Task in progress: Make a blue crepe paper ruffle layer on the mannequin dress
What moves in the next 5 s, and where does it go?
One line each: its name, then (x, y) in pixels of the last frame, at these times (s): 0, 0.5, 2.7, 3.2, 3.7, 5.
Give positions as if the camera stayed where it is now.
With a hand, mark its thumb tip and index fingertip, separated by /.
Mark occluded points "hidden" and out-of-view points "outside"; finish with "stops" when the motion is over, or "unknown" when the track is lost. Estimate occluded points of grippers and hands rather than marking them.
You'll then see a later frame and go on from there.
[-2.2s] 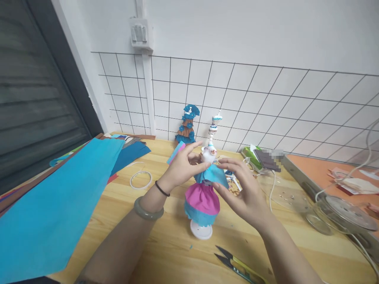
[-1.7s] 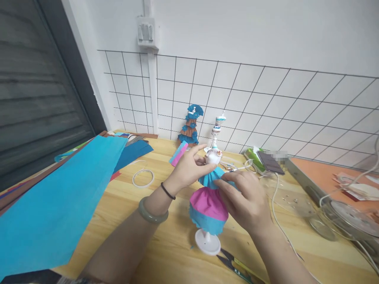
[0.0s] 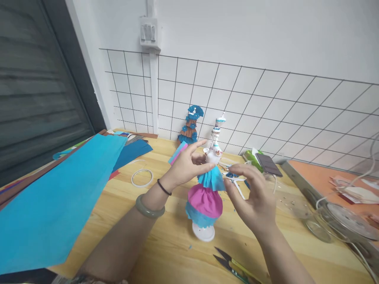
blue crepe paper ruffle strip: (212, 179) (213, 183) (216, 187) (217, 193) (225, 200) (234, 208)
left hand: (216, 166)/(207, 141) (218, 174)/(213, 144) (220, 176)/(210, 148) (218, 181)/(216, 152) (219, 182)/(222, 155) (221, 184)/(222, 155)
right hand: (228, 183)/(230, 173) (211, 186)/(233, 151) (321, 185)/(291, 155) (226, 178)/(220, 173) (227, 190)/(227, 188) (225, 187)/(229, 199)

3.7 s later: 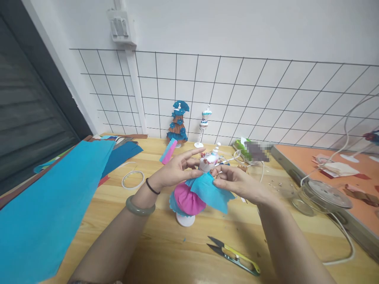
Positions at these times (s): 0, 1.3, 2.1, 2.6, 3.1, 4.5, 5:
blue crepe paper ruffle strip: (211, 191) (220, 198) (220, 194) (220, 194) (221, 197) (220, 197) (218, 193)
left hand: (204, 174)/(207, 148) (206, 176)/(208, 148) (207, 180)/(208, 146) stops
right hand: (213, 181)/(214, 179) (209, 179)/(215, 190) (210, 178)/(212, 187) (211, 178)/(215, 184) (213, 181)/(214, 189) (209, 188)/(213, 195) (211, 180)/(213, 191)

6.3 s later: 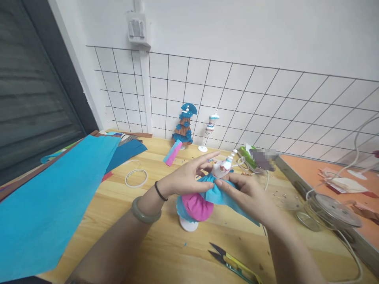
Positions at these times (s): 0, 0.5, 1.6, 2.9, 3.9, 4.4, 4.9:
small white mannequin with pink and blue skirt: (200, 200) (199, 200) (201, 200) (204, 197) (200, 192) (201, 199) (201, 200)
blue crepe paper ruffle strip: (224, 196) (220, 193) (218, 188) (211, 173) (204, 173) (209, 187) (211, 190)
left hand: (214, 187)/(221, 152) (215, 183)/(219, 151) (214, 183)/(218, 150) (212, 163)/(203, 142) (207, 160)/(197, 139) (213, 176)/(207, 145) (215, 180)/(211, 146)
right hand: (216, 181)/(216, 192) (216, 181)/(217, 191) (216, 178)/(222, 190) (222, 184)/(212, 184) (223, 190)/(213, 198) (215, 179)/(218, 176) (216, 179)/(221, 180)

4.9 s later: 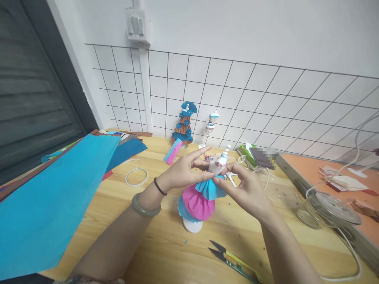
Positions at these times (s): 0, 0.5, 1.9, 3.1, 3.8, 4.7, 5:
blue crepe paper ruffle strip: (211, 188) (216, 187) (223, 193) (219, 191) (216, 189) (216, 182) (210, 170)
left hand: (215, 178)/(211, 145) (212, 176)/(209, 145) (213, 183)/(213, 145) (213, 180)/(215, 146) (213, 180)/(216, 148) (215, 171)/(209, 144) (212, 160)/(198, 139)
right hand: (216, 177)/(221, 178) (217, 179)/(219, 181) (217, 183)/(220, 192) (217, 181)/(215, 186) (215, 176)/(216, 184) (218, 173)/(220, 171) (217, 182)/(213, 173)

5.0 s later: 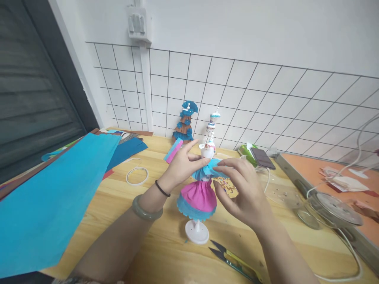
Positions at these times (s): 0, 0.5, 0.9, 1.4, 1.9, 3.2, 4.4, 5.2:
blue crepe paper ruffle strip: (211, 170) (212, 169) (211, 170) (210, 171) (210, 172) (206, 169) (207, 174) (217, 185)
left hand: (213, 160)/(199, 139) (213, 158)/(197, 140) (213, 159)/(199, 141) (213, 160)/(201, 142) (213, 160)/(202, 142) (210, 156)/(199, 140) (216, 177)/(211, 144) (214, 177)/(210, 145)
right hand: (219, 182)/(214, 172) (216, 185)/(207, 183) (220, 180)/(212, 176) (220, 180)/(214, 175) (220, 186)/(210, 184) (211, 190)/(203, 188) (209, 180)/(215, 180) (219, 175)/(223, 181)

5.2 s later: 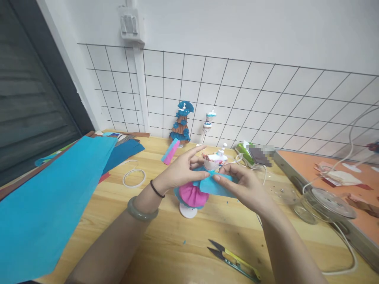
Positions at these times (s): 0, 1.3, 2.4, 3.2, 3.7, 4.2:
blue crepe paper ruffle strip: (214, 185) (212, 184) (211, 179) (207, 174) (208, 170) (208, 167)
left hand: (210, 176)/(206, 145) (210, 175)/(216, 158) (212, 172)/(219, 158) (208, 161)/(207, 155) (208, 162)/(208, 159) (206, 157)/(206, 154)
right hand: (215, 175)/(220, 180) (211, 176)/(206, 176) (212, 171)/(212, 175) (213, 183)/(201, 173) (211, 180)/(203, 180) (205, 187)/(195, 183)

